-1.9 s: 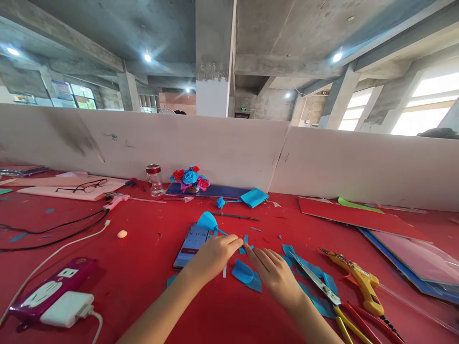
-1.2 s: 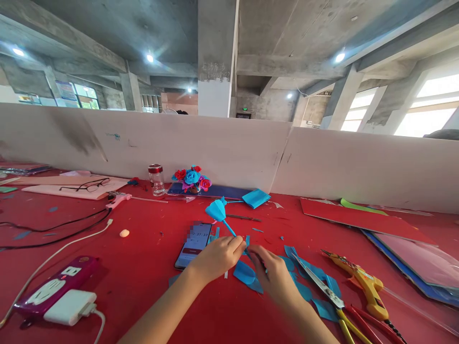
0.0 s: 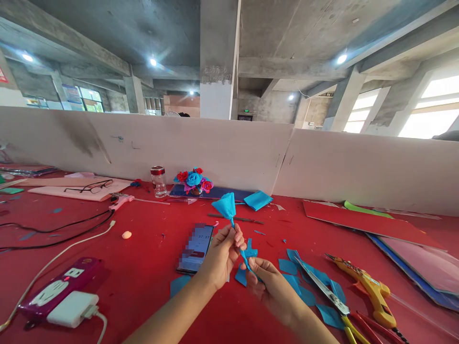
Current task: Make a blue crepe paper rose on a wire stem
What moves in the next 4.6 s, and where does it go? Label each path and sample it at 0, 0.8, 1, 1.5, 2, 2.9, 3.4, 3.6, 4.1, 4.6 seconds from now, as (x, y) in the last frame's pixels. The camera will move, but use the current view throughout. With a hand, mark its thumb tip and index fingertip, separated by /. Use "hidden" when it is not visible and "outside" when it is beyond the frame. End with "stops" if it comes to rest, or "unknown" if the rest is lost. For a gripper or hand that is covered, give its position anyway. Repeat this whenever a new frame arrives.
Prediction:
blue crepe paper rose on wire stem: (231, 217) (228, 218) (232, 220) (231, 218) (264, 247) (239, 227) (234, 222) (239, 218) (231, 220) (242, 216)
left hand: (238, 229)/(240, 234) (238, 231)/(234, 236) (241, 233)/(241, 239) (237, 230)/(241, 234) (264, 257)/(257, 272) (245, 235)/(246, 238) (238, 230)/(243, 231) (246, 237)/(247, 234) (243, 233)/(246, 235) (254, 247)/(259, 247)
right hand: (247, 257)/(244, 271) (246, 271)/(249, 276) (250, 275)/(254, 279) (244, 271)/(244, 281) (282, 250)/(283, 223) (242, 277)/(240, 283) (246, 262)/(243, 280) (248, 257)/(251, 277) (249, 256)/(251, 280) (254, 256)/(252, 270)

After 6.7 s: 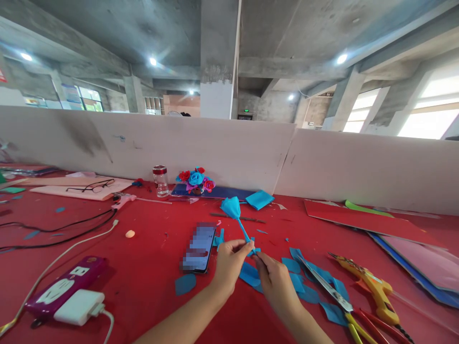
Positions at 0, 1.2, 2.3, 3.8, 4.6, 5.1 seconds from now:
blue crepe paper rose on wire stem: (237, 217) (232, 220) (235, 221) (239, 214) (241, 214) (254, 223)
left hand: (254, 241)/(256, 250) (242, 228)/(243, 229) (241, 228)/(243, 229) (256, 241)/(257, 247) (257, 244)/(257, 252) (262, 259)/(261, 268)
right hand: (256, 256)/(252, 264) (253, 253)/(253, 269) (253, 258)/(254, 274) (255, 259)/(251, 260) (264, 265)/(254, 265) (260, 273)/(258, 276)

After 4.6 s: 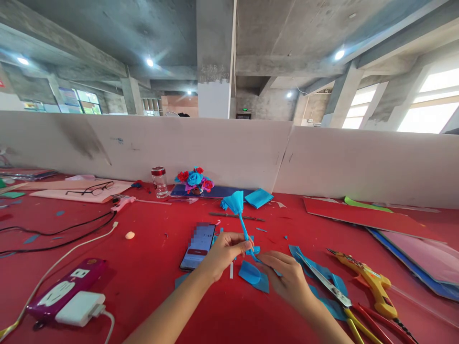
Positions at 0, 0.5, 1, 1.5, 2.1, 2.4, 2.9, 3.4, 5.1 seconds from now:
blue crepe paper rose on wire stem: (239, 213) (252, 221) (251, 221) (245, 219) (250, 219) (246, 221) (245, 222) (250, 221) (233, 221)
large scissors with red and yellow handles: (345, 302) (345, 302) (345, 302) (345, 302) (345, 302) (345, 302) (345, 302) (345, 302) (297, 284)
left hand: (255, 242)/(255, 250) (259, 256)/(258, 265) (263, 256)/(263, 267) (259, 251)/(262, 263) (258, 245)/(262, 258) (262, 249)/(263, 258) (259, 247)/(260, 245) (254, 242)/(255, 244) (240, 229)/(246, 235)
right hand: (262, 263)/(253, 263) (258, 271)/(257, 273) (264, 263)/(265, 261) (259, 258)/(256, 271) (259, 256)/(262, 267) (255, 255)/(259, 268) (256, 257)/(255, 259) (255, 256)/(254, 262) (302, 320)/(312, 274)

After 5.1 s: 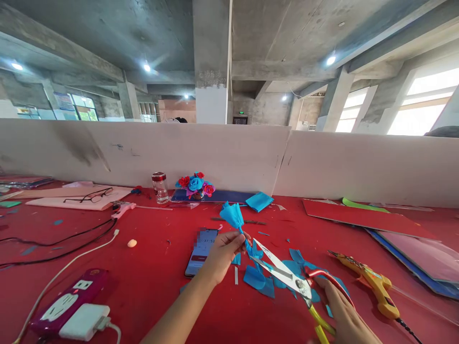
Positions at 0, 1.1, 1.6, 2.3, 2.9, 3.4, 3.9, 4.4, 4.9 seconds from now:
blue crepe paper rose on wire stem: (237, 226) (254, 246) (256, 249) (254, 247) (240, 231) (237, 232) stops
large scissors with red and yellow handles: (303, 288) hidden (305, 293) (305, 295) (306, 286) (307, 279) (305, 282) stops
left hand: (245, 235)/(250, 241) (258, 255)/(262, 264) (259, 257)/(263, 269) (257, 256)/(263, 261) (249, 239)/(252, 241) (247, 240)/(251, 246) (245, 239)/(249, 240) stops

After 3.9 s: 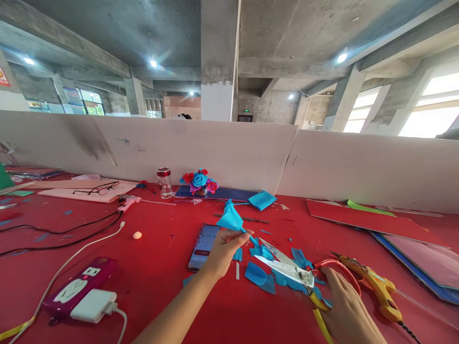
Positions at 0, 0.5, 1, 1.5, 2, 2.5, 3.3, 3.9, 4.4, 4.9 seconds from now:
blue crepe paper rose on wire stem: (239, 226) (240, 228) (240, 225) (239, 225) (242, 227) (245, 228) (254, 239) (250, 236) (236, 220) (235, 219)
large scissors with red and yellow handles: (307, 280) (305, 279) (305, 280) (309, 277) (304, 285) (305, 286) (304, 292) (302, 288) (305, 280) (297, 276)
left hand: (248, 235)/(252, 237) (250, 236)/(254, 237) (249, 235)/(253, 234) (247, 234)/(252, 233) (249, 236)/(253, 241) (252, 239)/(256, 241) (257, 249)/(260, 257) (255, 244)/(258, 254) (245, 231)/(248, 229) (244, 229)/(247, 229)
right hand: (311, 290)/(314, 275) (312, 290)/(313, 277) (314, 286)/(312, 279) (313, 294)/(315, 271) (311, 298)/(313, 274) (312, 304)/(313, 276) (315, 309)/(310, 278) (315, 294)/(314, 284) (308, 297)/(312, 273) (305, 288)/(306, 277)

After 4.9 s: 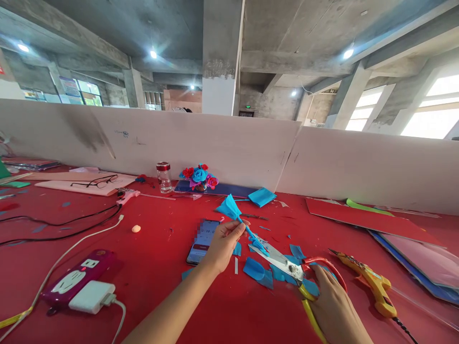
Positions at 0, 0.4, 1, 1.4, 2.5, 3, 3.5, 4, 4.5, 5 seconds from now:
blue crepe paper rose on wire stem: (236, 215) (235, 215) (236, 215) (244, 218) (244, 220) (250, 222) (251, 223) (246, 219) (247, 219) (251, 222)
large scissors with red and yellow handles: (296, 272) (295, 272) (305, 265) (303, 274) (314, 273) (310, 274) (308, 274) (312, 276) (310, 278) (300, 280)
left hand: (245, 225)/(248, 225) (244, 225)/(246, 224) (245, 225)/(249, 227) (249, 229)/(255, 231) (251, 229)/(253, 236) (254, 233)/(255, 238) (253, 233)/(255, 242) (251, 231)/(254, 234) (251, 232)/(256, 235) (254, 234)/(257, 240)
right hand: (304, 284)/(305, 274) (303, 280)/(304, 277) (308, 279)/(309, 273) (310, 289)/(310, 267) (319, 282)/(324, 280) (322, 285)/(322, 278) (317, 283)/(315, 280) (328, 289)/(321, 280) (317, 295)/(315, 277) (304, 298)/(299, 280)

